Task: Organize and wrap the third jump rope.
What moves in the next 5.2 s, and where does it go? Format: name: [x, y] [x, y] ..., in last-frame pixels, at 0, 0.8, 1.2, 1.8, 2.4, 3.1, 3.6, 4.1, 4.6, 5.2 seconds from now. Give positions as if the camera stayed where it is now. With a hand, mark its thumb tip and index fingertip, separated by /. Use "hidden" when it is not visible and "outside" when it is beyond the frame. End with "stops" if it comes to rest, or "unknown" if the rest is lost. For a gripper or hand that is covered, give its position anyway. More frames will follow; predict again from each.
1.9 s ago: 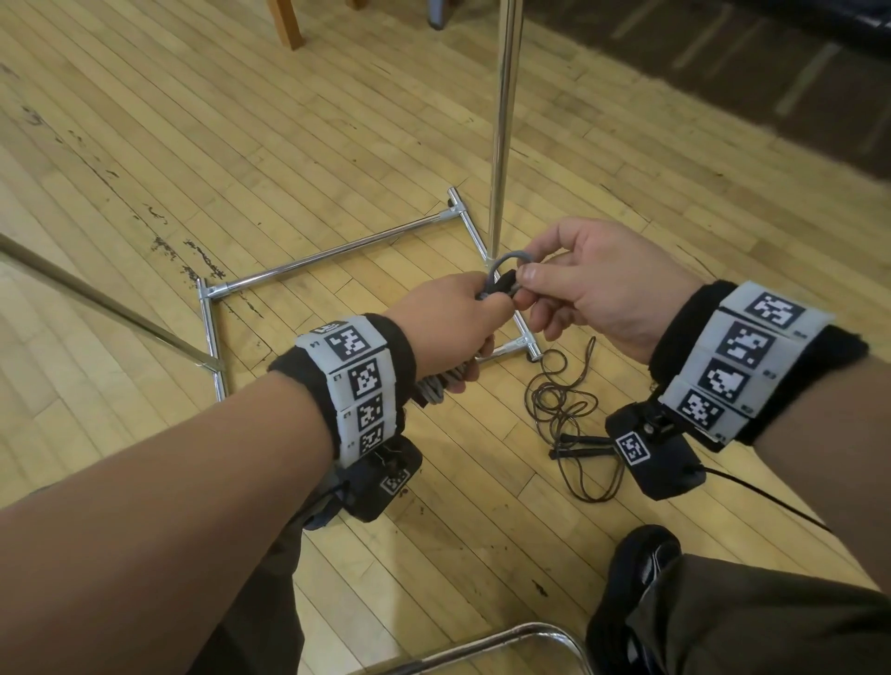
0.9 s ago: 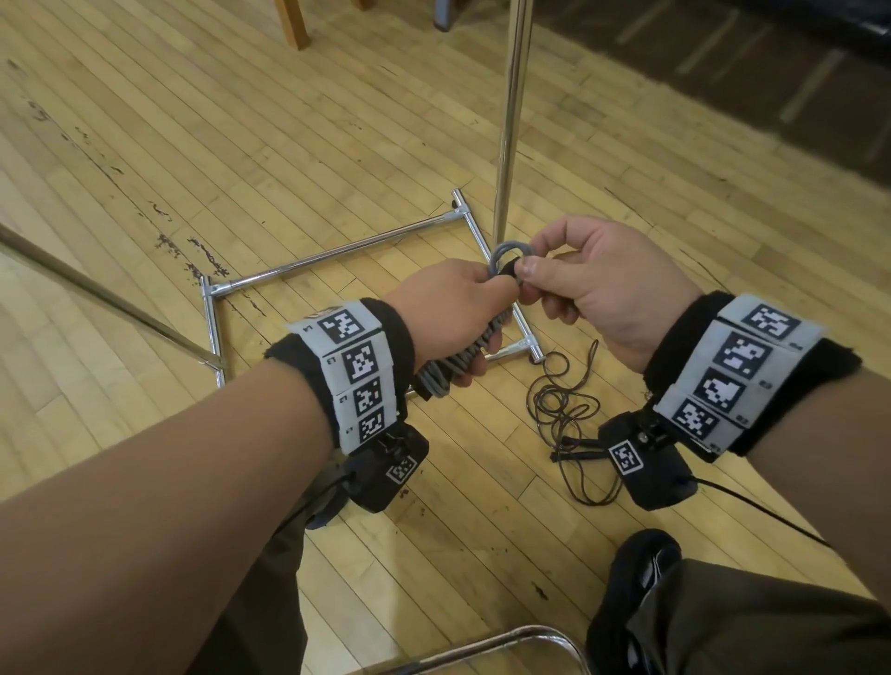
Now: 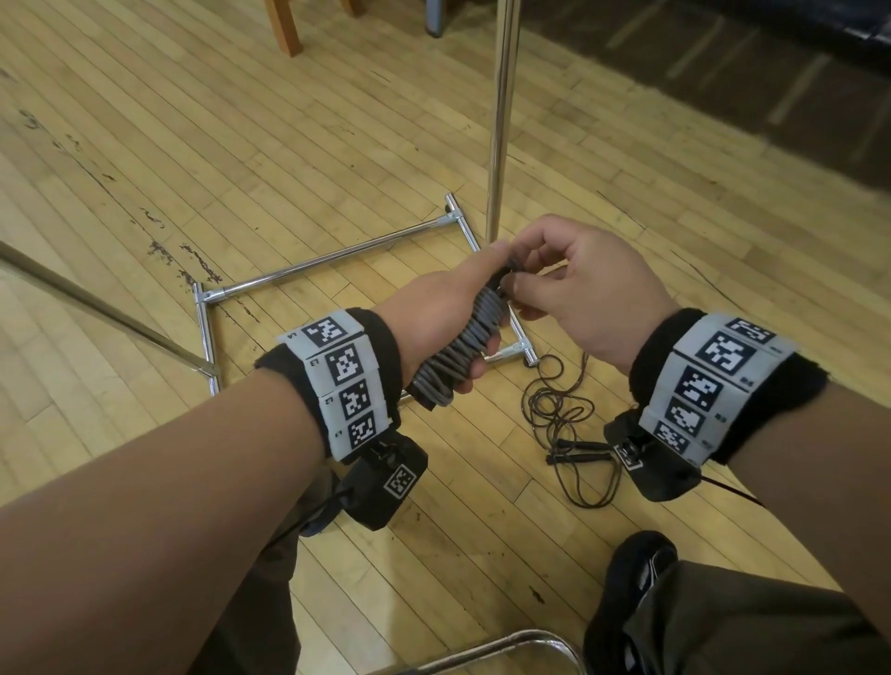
gray jump rope: [464, 345] [466, 333] [490, 316] [489, 365] [486, 345] [493, 335] [517, 297] [541, 319] [563, 197] hidden
left hand: [507, 243]/[504, 326] [510, 244]/[500, 311] [530, 244]/[535, 272] [553, 317]/[525, 305] [557, 274]/[537, 290] [535, 269]/[534, 280] [545, 237]/[554, 254] [594, 271]/[571, 268] [565, 113]/[557, 147] unknown
right hand: [510, 279]/[509, 267] [530, 290]/[530, 263] [587, 228]/[583, 206] [544, 241]/[540, 264] [535, 248]/[523, 263] [546, 240]/[537, 245] [558, 224]/[559, 224] [572, 233]/[565, 235] [569, 97]/[562, 108] unknown

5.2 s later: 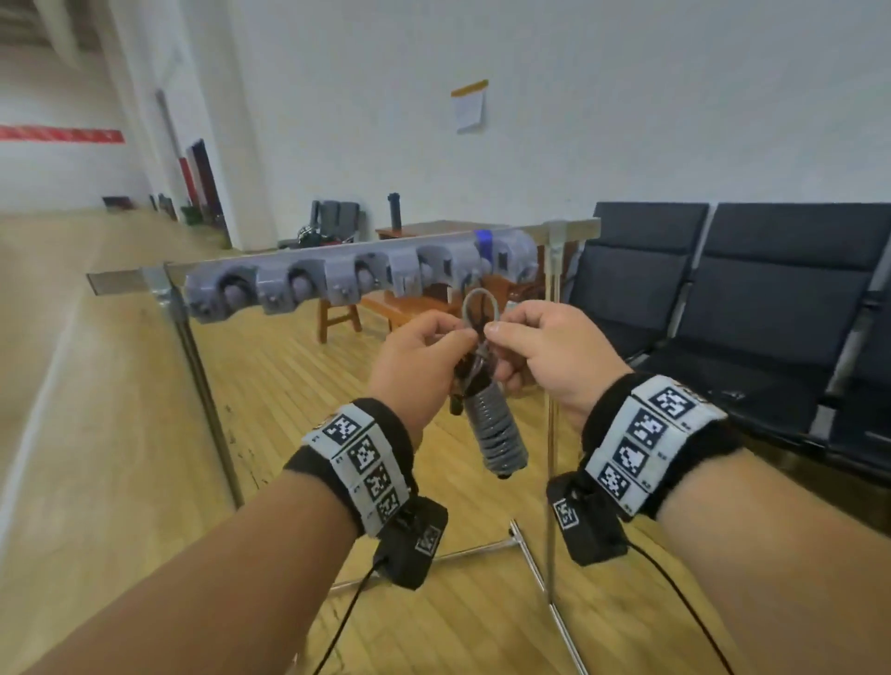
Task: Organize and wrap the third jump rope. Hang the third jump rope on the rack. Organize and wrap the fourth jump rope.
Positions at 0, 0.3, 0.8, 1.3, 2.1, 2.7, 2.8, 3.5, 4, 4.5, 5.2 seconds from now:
gray jump rope: [490, 415] [442, 373] [430, 386] [386, 341] hidden hidden hidden hidden hidden hidden hidden
dark brown jump rope with black handles: outside outside outside outside outside outside outside outside outside outside [627, 661]
left hand: [475, 332]/[477, 342] [405, 302]/[412, 307] [396, 326]/[401, 333] [412, 383]/[416, 386] outside outside outside outside [612, 619]/[602, 583] [657, 664]/[654, 666] [630, 609]/[622, 621]
right hand: [489, 329]/[488, 340] [432, 291]/[429, 302] [418, 314]/[417, 322] [473, 373]/[473, 385] outside outside outside outside [681, 669]/outside [649, 606]/[639, 635] [634, 584]/[633, 620]

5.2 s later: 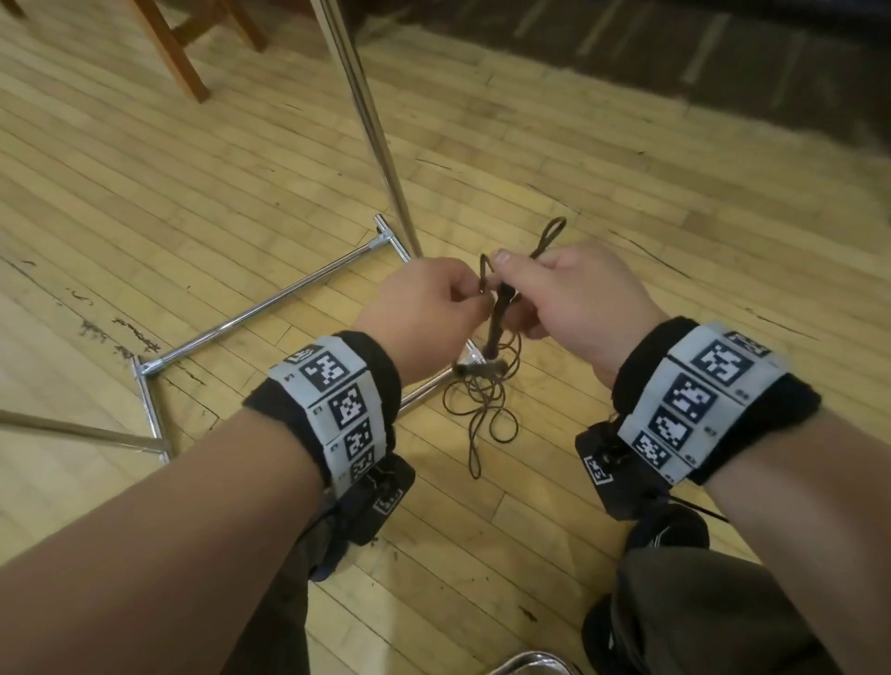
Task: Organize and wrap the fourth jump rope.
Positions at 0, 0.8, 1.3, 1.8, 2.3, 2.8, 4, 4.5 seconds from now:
dark brown jump rope with black handles: [491, 355] [458, 379] [456, 440] [431, 387] [467, 372] [410, 398] [436, 328] [414, 369]
left hand: [494, 291]/[482, 311] [298, 156]/[298, 211] [410, 336]/[436, 299] [337, 365]/[330, 358] [282, 212]/[273, 140] [410, 281]/[398, 325] [288, 201]/[302, 230] [397, 288]/[415, 250]
right hand: [497, 254]/[497, 305] [446, 322]/[467, 365] [424, 362]/[441, 385] [508, 322]/[519, 344] [486, 329]/[492, 346] [443, 332]/[434, 354] [501, 366]/[507, 389] [450, 304]/[457, 343]

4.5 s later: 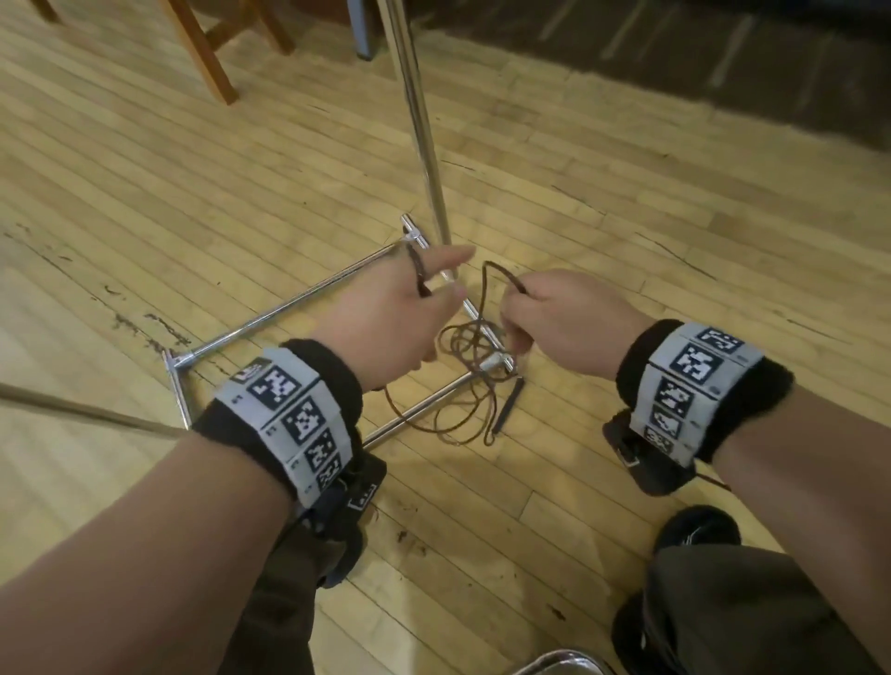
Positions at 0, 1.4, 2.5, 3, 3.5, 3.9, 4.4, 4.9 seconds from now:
dark brown jump rope with black handles: [471, 359] [542, 373] [516, 346] [490, 372] [511, 228] [511, 353] [436, 330] [522, 379]
left hand: [459, 279]/[475, 243] [482, 317]/[499, 268] [377, 298]/[375, 307] [485, 284]/[469, 310] [375, 238]/[366, 207] [510, 295]/[501, 312] [320, 194]/[330, 208] [529, 315]/[530, 313]
right hand: [507, 296]/[512, 334] [544, 260]/[536, 286] [589, 255]/[572, 280] [516, 302]/[520, 337] [583, 338]/[590, 360] [528, 319]/[536, 344] [643, 350]/[652, 374] [530, 311]/[527, 337]

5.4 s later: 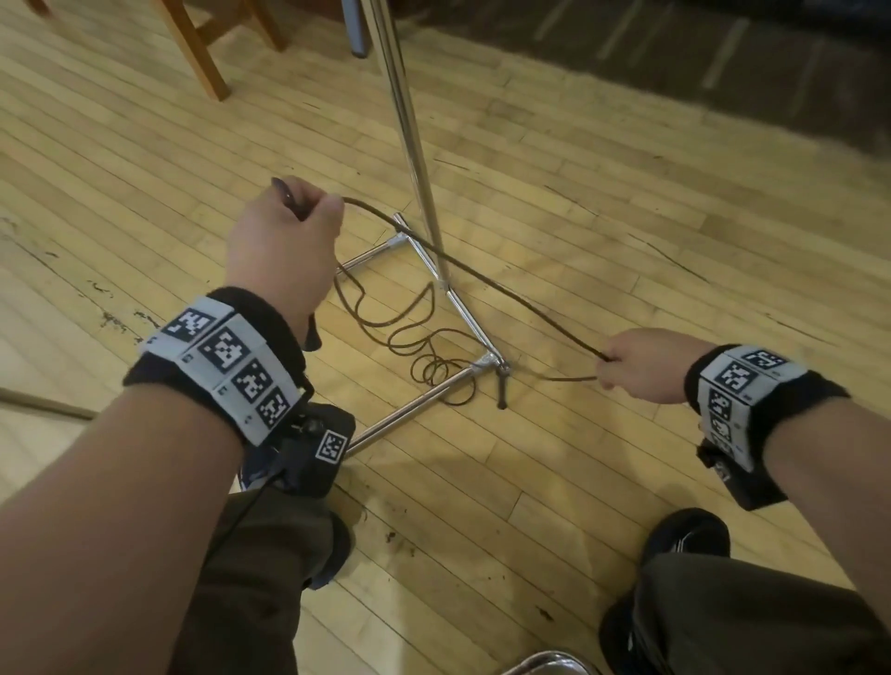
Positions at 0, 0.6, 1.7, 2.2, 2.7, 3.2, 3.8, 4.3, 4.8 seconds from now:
dark brown jump rope with black handles: [425, 327] [474, 351] [482, 347] [473, 317] [470, 351] [520, 314] [487, 387] [456, 362] [478, 334]
left hand: [334, 191]/[341, 205] [510, 363]/[508, 339] [506, 309]/[508, 327] [519, 315]/[495, 337] [482, 328]/[473, 340] [394, 201]/[407, 218] [510, 349]/[519, 347] [426, 246]/[429, 239] [423, 213]/[422, 191]
right hand: [597, 368]/[604, 387] [517, 237]/[502, 271] [545, 220]/[528, 243] [546, 242]/[542, 257] [494, 372]/[481, 363] [628, 442]/[652, 461] [500, 363]/[461, 299] [436, 300]/[433, 319] [451, 267]/[442, 319]

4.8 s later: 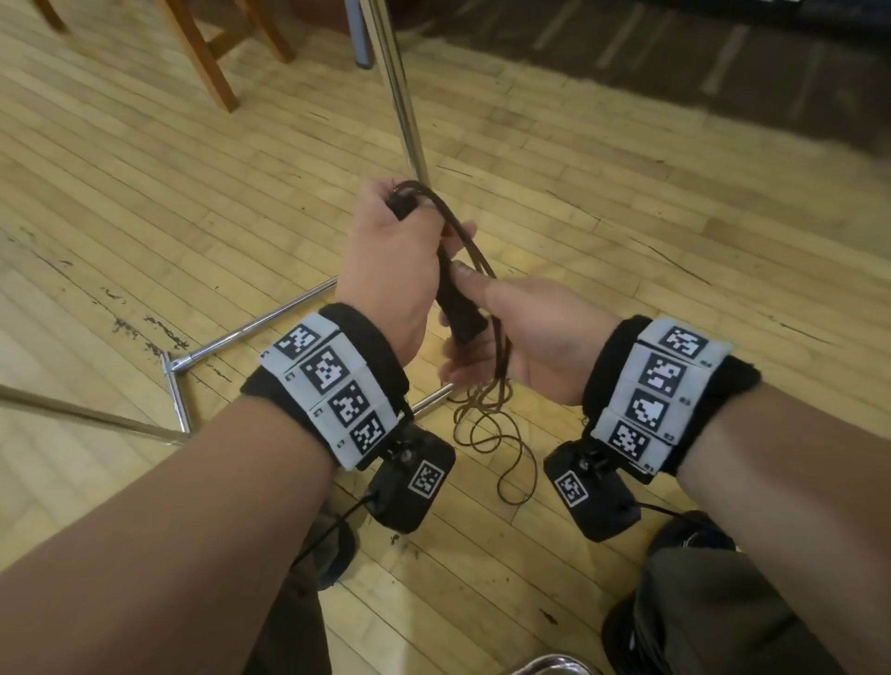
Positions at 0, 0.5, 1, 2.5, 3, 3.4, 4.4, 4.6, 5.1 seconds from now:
dark brown jump rope with black handles: [476, 334] [501, 332] [507, 364] [467, 312] [475, 357] [516, 380] [517, 357] [476, 291] [485, 382]
left hand: [423, 218]/[421, 196] [467, 316]/[475, 291] [478, 356]/[473, 340] [469, 334]/[442, 338] [435, 366]/[443, 354] [510, 397]/[504, 390] [514, 383]/[505, 384] [477, 311]/[467, 318] [454, 374]/[473, 366]
right hand: [449, 269]/[442, 319] [489, 292]/[503, 304] [473, 337]/[499, 348] [494, 301]/[491, 322] [503, 327]/[491, 342] [509, 327]/[503, 344] [510, 304]/[518, 339] [491, 302]/[493, 346] [488, 384]/[515, 391]

